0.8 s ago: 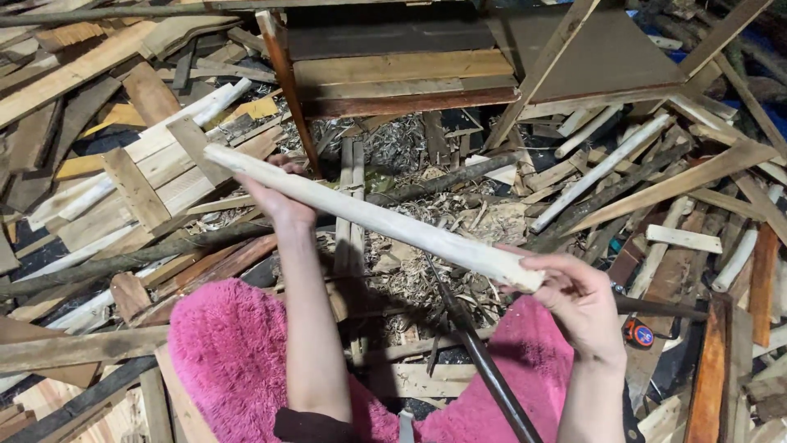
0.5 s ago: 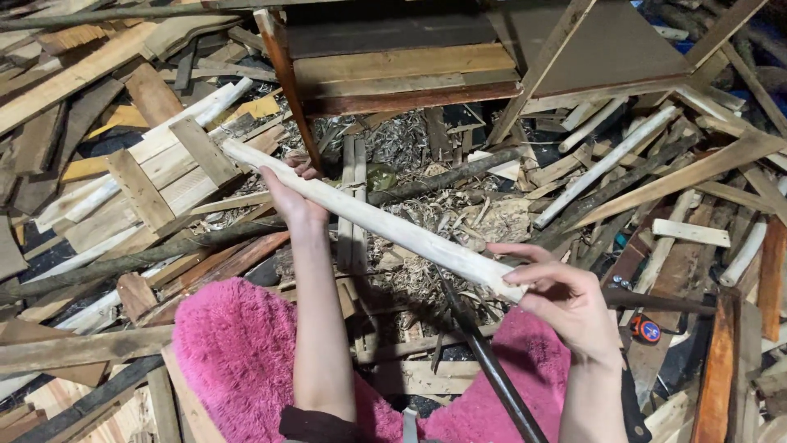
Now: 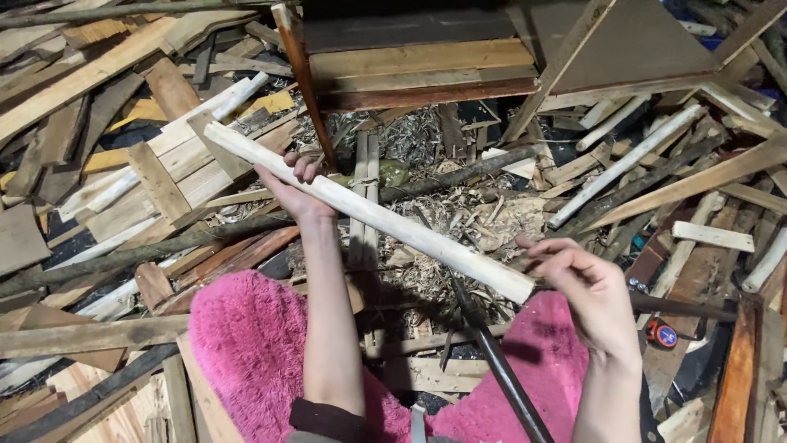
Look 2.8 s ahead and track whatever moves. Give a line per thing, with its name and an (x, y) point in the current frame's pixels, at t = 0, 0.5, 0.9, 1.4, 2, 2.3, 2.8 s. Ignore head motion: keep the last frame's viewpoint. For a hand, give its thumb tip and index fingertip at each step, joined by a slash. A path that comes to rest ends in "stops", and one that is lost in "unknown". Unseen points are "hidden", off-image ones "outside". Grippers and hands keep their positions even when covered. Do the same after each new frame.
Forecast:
peeled pale wooden stick: (369, 213) (373, 218) (352, 212) (307, 173) (353, 175) (360, 165) (357, 154)
long-handled dark billhook knife: (492, 352) (492, 352) (492, 352) (466, 307) (455, 306) (450, 308) (447, 307)
left hand: (255, 164)/(276, 154) (254, 168)/(274, 157) (235, 171)/(255, 151) (323, 147)/(322, 158) (375, 160)/(370, 168) (387, 152)/(368, 148) (356, 151)/(364, 142)
right hand: (543, 265)/(532, 277) (530, 286)/(527, 280) (548, 244)/(522, 271) (442, 296)/(450, 277) (432, 286)/(439, 267) (422, 288)/(427, 271) (422, 292)/(428, 276)

